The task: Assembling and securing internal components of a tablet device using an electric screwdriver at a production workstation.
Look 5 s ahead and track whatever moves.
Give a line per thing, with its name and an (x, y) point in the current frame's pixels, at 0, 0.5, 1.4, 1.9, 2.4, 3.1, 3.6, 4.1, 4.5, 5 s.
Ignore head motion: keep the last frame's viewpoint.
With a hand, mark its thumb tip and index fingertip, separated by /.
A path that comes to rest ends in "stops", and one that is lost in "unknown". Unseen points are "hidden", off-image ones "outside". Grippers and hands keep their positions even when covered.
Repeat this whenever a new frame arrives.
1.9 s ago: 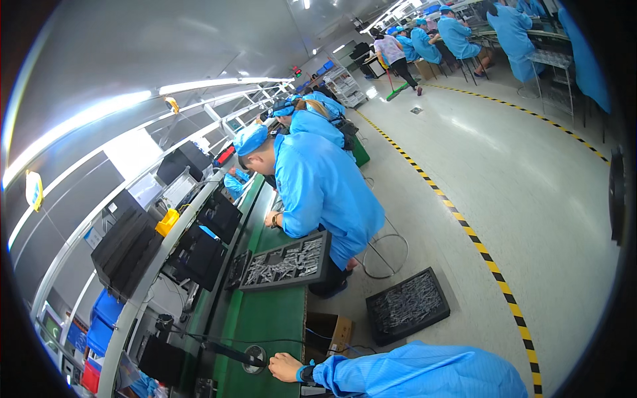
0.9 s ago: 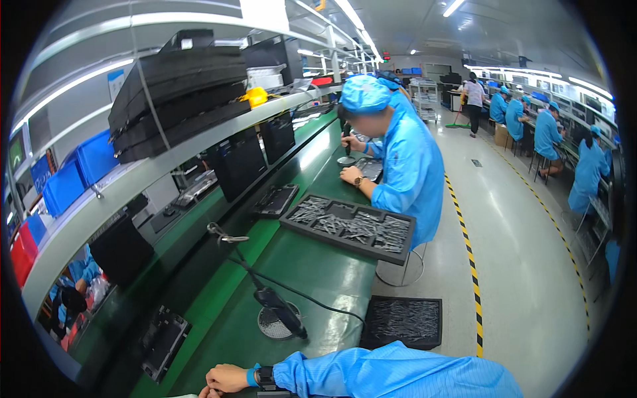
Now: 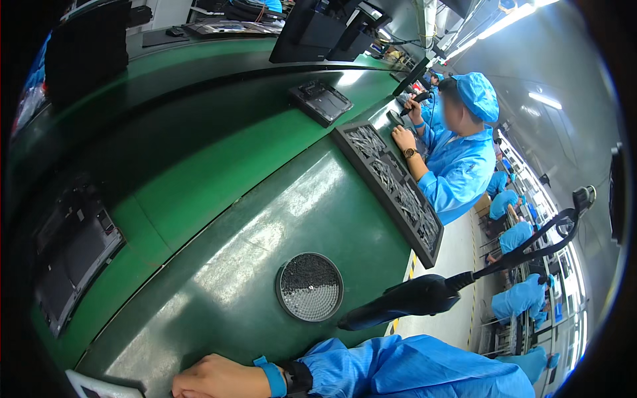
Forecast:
left hand: outside/(176, 393) outside/(188, 392) outside/(191, 387) outside/(188, 387) outside/(187, 385) (203, 395)/(192, 381) outside/(181, 389) outside/(177, 385) outside/(176, 386) (175, 393)/(162, 385)
right hand: (188, 397)/(185, 394) (193, 395)/(191, 394) (195, 390)/(191, 387) (195, 392)/(192, 389) (195, 391)/(191, 387) (198, 385)/(194, 383) (193, 391)/(187, 391) (191, 391)/(185, 388) (186, 387)/(184, 384) (186, 390)/(185, 385)

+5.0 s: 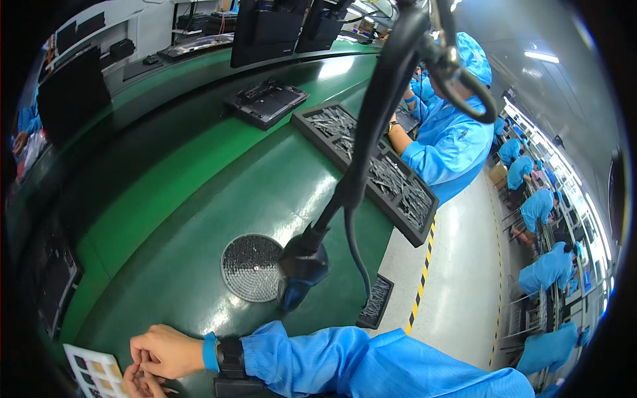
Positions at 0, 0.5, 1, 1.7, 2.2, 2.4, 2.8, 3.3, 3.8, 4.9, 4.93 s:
left hand: (145, 371)/(136, 363) (138, 353)/(129, 345) (124, 333)/(117, 326) (132, 343)/(123, 337) (128, 314)/(128, 307) (125, 303)/(122, 296) (136, 305)/(135, 301) (147, 309)/(143, 302) stops
right hand: (148, 366)/(147, 361) (144, 356)/(142, 350) outside/(239, 390) (242, 363)/(225, 357) (248, 388)/(234, 366) (223, 395)/(207, 369) (140, 337)/(144, 339) (162, 332)/(165, 336) (156, 337)/(157, 337) (162, 330)/(153, 318) (162, 330)/(153, 319)

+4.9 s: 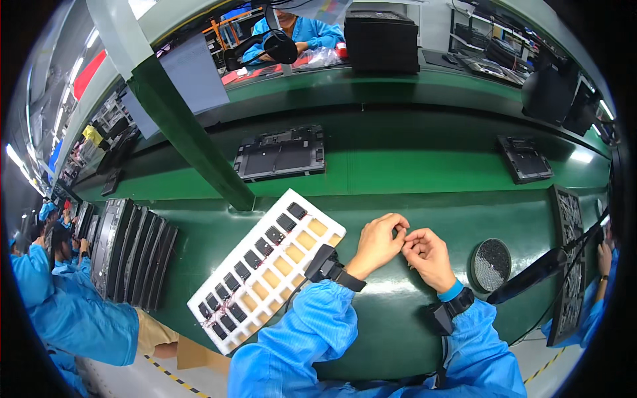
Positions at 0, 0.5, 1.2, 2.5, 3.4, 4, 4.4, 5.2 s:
small black speaker module: (396, 232) (393, 232) (379, 226) hidden hidden hidden hidden hidden
left hand: (405, 229)/(406, 225) (402, 232)/(403, 226) (390, 227)/(393, 224) (379, 233)/(375, 238) (386, 235)/(386, 233) stops
right hand: (405, 250)/(406, 239) (401, 251)/(404, 247) (403, 242)/(401, 236) (368, 253)/(360, 240) (381, 250)/(385, 250) (386, 250)/(388, 253) (387, 244)/(390, 247) (386, 249)/(389, 253)

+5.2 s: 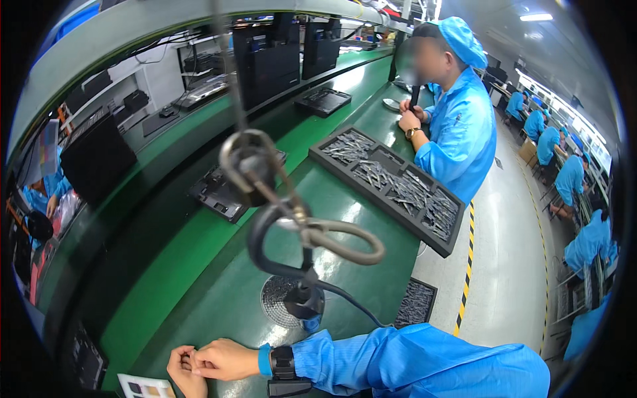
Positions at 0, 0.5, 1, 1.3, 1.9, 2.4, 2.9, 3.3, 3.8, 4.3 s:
right hand: (200, 372)/(208, 369) (201, 374)/(209, 369) (200, 374)/(208, 371) (200, 374)/(210, 370) (200, 374)/(208, 371) (199, 373)/(202, 370) (202, 367)/(200, 362) (202, 358)/(200, 354) (203, 361)/(198, 356) (199, 365)/(196, 357)

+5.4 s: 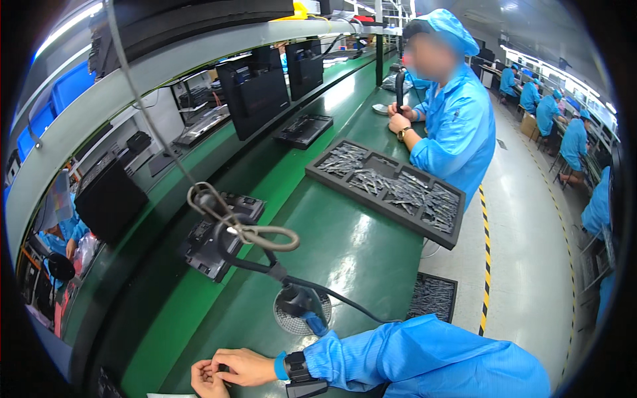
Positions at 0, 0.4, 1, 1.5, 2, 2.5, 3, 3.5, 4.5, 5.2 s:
small black speaker module: (223, 368) (223, 369) hidden hidden hidden hidden hidden hidden (247, 347) (231, 372)
left hand: (219, 368)/(209, 361) (220, 368)/(211, 362) (234, 374)/(227, 370) (234, 372)/(231, 368) (235, 370)/(230, 367) (236, 368)/(231, 366) (238, 366)/(233, 363) (240, 361)/(236, 359) (240, 357)/(234, 350) (178, 305)/(181, 318)
right hand: (221, 375)/(220, 368) (223, 376)/(221, 368) (235, 377)/(234, 373) (234, 372)/(234, 367) (235, 370)/(234, 364) (238, 370)/(236, 365) (237, 365)/(237, 360) (240, 360)/(240, 355) (243, 356)/(243, 352) (230, 378)/(227, 372)

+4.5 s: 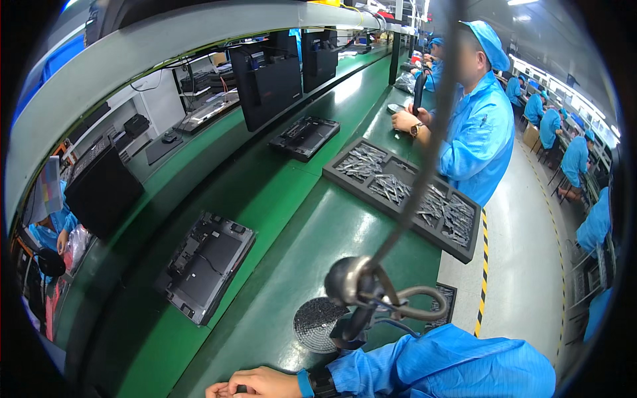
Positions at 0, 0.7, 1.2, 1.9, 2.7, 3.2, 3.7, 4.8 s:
open grey tablet chassis: (207, 267) (207, 267) (176, 294) (165, 386) outside outside outside outside
small black speaker module: (242, 389) outside outside outside hidden hidden hidden hidden
left hand: (232, 391)/(225, 384) (160, 337)/(165, 348) (163, 315)/(166, 328) outside/(161, 396) outside outside stops
right hand: outside/(237, 394) outside outside outside outside stops

